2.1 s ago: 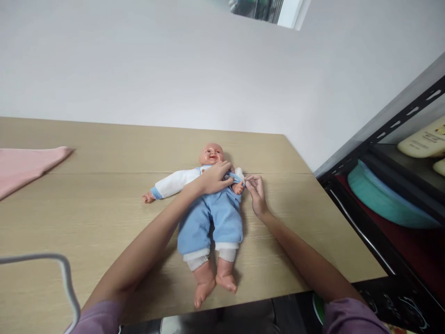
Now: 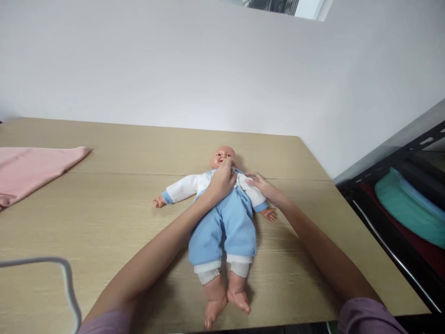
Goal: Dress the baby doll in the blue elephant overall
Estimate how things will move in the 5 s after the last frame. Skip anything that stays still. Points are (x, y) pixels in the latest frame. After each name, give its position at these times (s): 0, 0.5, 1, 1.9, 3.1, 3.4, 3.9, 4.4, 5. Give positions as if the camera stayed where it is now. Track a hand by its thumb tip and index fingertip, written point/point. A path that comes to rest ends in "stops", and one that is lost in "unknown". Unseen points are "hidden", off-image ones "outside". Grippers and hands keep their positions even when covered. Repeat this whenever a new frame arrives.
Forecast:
left hand: (231, 174)/(237, 168) (238, 175)/(239, 167) (213, 178)/(211, 178) (202, 186)/(200, 187) (201, 303)/(197, 278) (213, 317)/(205, 280) (242, 299)/(238, 257) (241, 300)/(229, 279) (254, 200)/(260, 181)
right hand: (244, 180)/(244, 176) (269, 189)/(270, 179) (254, 193)/(256, 197) (254, 193)/(254, 193) (213, 302)/(217, 274) (238, 300)/(250, 267) (239, 296)/(251, 256) (244, 309)/(254, 279) (267, 198)/(268, 185)

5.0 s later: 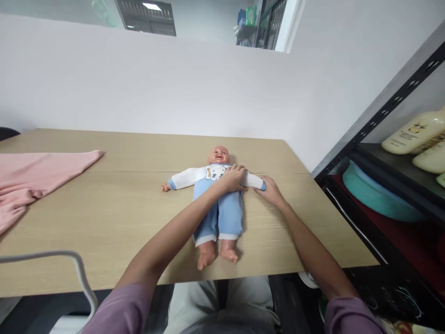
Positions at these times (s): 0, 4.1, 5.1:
baby doll in white clothes: (219, 190) (200, 178) (217, 195)
blue elephant overall: (220, 201) (196, 192) (214, 207)
left hand: (243, 189)/(247, 173) (196, 151)/(201, 152) (201, 173)/(202, 177)
right hand: (254, 187)/(254, 177) (226, 190)/(227, 187) (252, 179)/(247, 185)

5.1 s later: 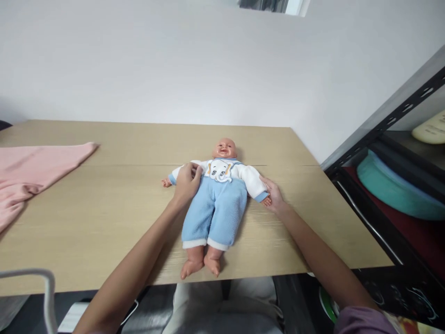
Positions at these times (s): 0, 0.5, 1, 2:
left hand: (201, 167)/(202, 171) (204, 174)/(209, 178) (206, 179)/(197, 176) (212, 178)/(206, 179)

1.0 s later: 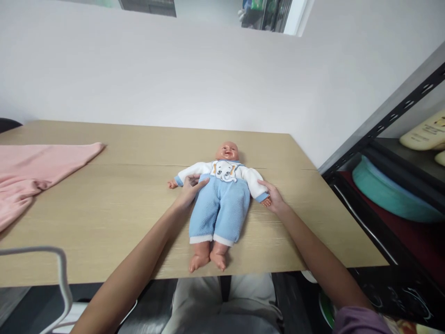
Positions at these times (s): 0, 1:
right hand: (255, 179)/(253, 183) (242, 189)/(248, 178)

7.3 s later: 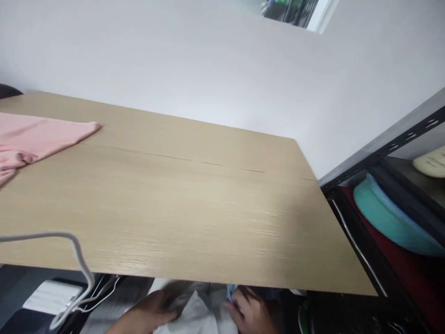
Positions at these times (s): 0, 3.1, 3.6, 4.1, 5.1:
baby doll in white clothes: (202, 315) (203, 261) (209, 226) (215, 205) (217, 188)
blue elephant overall: (230, 293) (254, 310) hidden hidden hidden
right hand: (230, 302)/(230, 304) (259, 269)/(256, 199) (232, 200)/(233, 186) (241, 189)/(242, 177) (250, 184)/(249, 179)

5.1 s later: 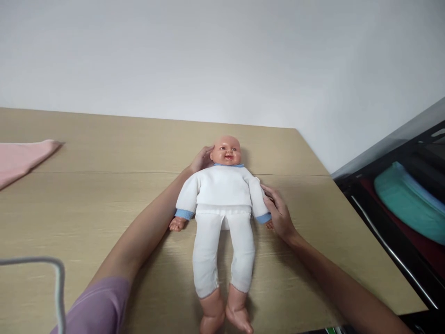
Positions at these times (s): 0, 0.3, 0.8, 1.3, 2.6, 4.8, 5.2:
baby doll in white clothes: (223, 204) (223, 203) (224, 204) (224, 204) (225, 216) stops
blue elephant overall: hidden hidden hidden hidden hidden outside (251, 297)
left hand: (215, 145)/(228, 150) (218, 147)/(230, 153) (219, 148)/(225, 150) (221, 148)/(227, 150) (211, 147)/(216, 147) outside (259, 269)/(262, 208)
right hand: (264, 196)/(260, 187) (264, 196)/(263, 190) (264, 196)/(262, 191) (264, 196)/(262, 191) (272, 195)/(272, 190) outside unknown

